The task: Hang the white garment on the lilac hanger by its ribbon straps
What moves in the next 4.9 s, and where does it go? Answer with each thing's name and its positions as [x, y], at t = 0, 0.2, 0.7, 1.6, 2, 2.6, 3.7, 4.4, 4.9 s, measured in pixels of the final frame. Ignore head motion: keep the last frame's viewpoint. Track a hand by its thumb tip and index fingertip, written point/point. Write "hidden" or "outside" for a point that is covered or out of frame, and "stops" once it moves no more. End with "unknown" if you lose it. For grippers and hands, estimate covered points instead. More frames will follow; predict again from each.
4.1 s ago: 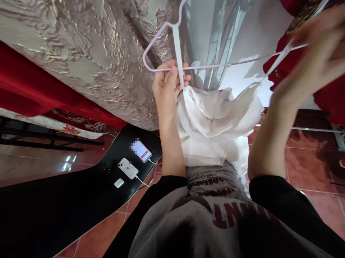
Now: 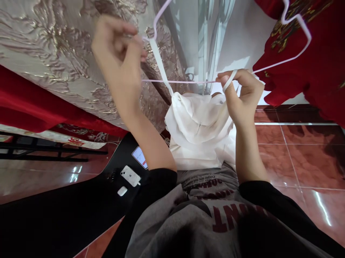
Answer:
lilac plastic hanger: [208, 82] [204, 80] [212, 80] [203, 83] [205, 82] [211, 78] [217, 78] [213, 80] [217, 79]
white garment with ribbon straps: [201, 130] [199, 129] [208, 130] [201, 131] [200, 132] [202, 130] [206, 129] [202, 130] [203, 130]
left hand: [60, 23]/[95, 37] [111, 58]/[136, 63] [139, 74]/[151, 80] [112, 51]/[149, 44] [135, 82]/[137, 71] [143, 76]/[151, 70] [147, 77]/[155, 70] [146, 90]/[134, 75] [160, 36]/[161, 41]
right hand: [223, 81]/[218, 79] [219, 81]/[213, 72] [291, 62]/[308, 39] [213, 91]/[205, 83] [208, 96]/[200, 86] [249, 79]/[243, 83] unknown

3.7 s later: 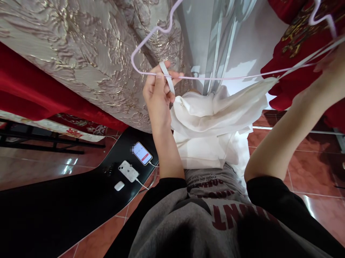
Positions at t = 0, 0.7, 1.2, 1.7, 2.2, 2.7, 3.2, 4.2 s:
lilac plastic hanger: [229, 78] [226, 80] [230, 79] [228, 75] [232, 80] [233, 79] [230, 71] [233, 72]
left hand: [158, 72]/[168, 65] [156, 84]/[146, 68] [178, 30]/[179, 35] [158, 65]/[172, 77] [153, 70]/[169, 78] [154, 70]/[169, 79] [165, 75]/[174, 77] [161, 73]/[165, 65]

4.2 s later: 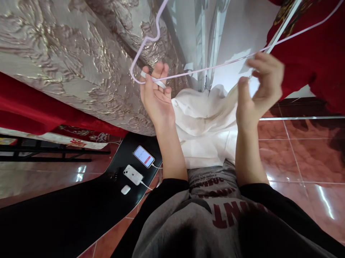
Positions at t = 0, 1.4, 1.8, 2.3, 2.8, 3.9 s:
lilac plastic hanger: [221, 65] [213, 74] [213, 68] [215, 76] [212, 76] [212, 64]
left hand: [146, 75]/[148, 66] [151, 71]/[159, 74] [165, 77]/[166, 73] [128, 68]/[120, 62] [99, 26]/[117, 35] [157, 77]/[166, 78]

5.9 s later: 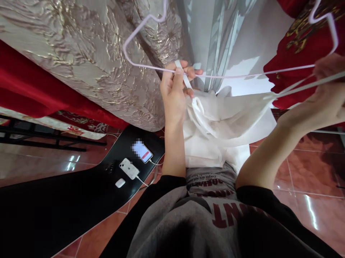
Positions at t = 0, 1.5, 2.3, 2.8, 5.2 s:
lilac plastic hanger: [226, 77] hidden [227, 76] [227, 69] [231, 75]

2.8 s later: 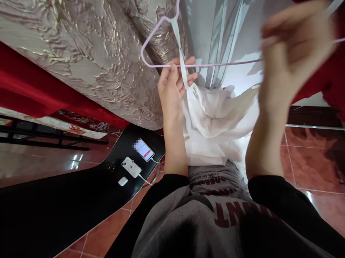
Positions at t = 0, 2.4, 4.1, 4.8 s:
lilac plastic hanger: [232, 64] [236, 70] [215, 71] [230, 74]
white garment with ribbon straps: [217, 126] [222, 126] [210, 124] [217, 126]
left hand: [174, 65]/[181, 63] [178, 69]/[174, 60] [147, 58]/[159, 63] [156, 61]/[164, 67]

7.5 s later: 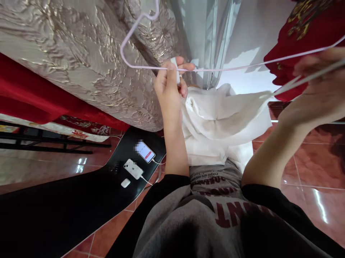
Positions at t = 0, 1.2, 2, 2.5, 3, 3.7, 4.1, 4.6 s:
lilac plastic hanger: [224, 70] [213, 72] [220, 68] [226, 60] [216, 74] [210, 71] [218, 72] [222, 70]
white garment with ribbon straps: [218, 126] [208, 124] [218, 124] [213, 125] [213, 125] [213, 127] [213, 128] [216, 126]
left hand: [169, 62]/[183, 63] [137, 46]/[107, 30] [162, 61]/[135, 49] [176, 70]/[168, 61] [91, 47]/[102, 24] [158, 63]/[164, 63] stops
right hand: [344, 72]/[327, 55] [248, 69]/[248, 41] [290, 51]/[310, 18] [243, 52]/[245, 26] [220, 87]/[214, 73] [270, 64]/[274, 45] [277, 50]/[268, 47] unknown

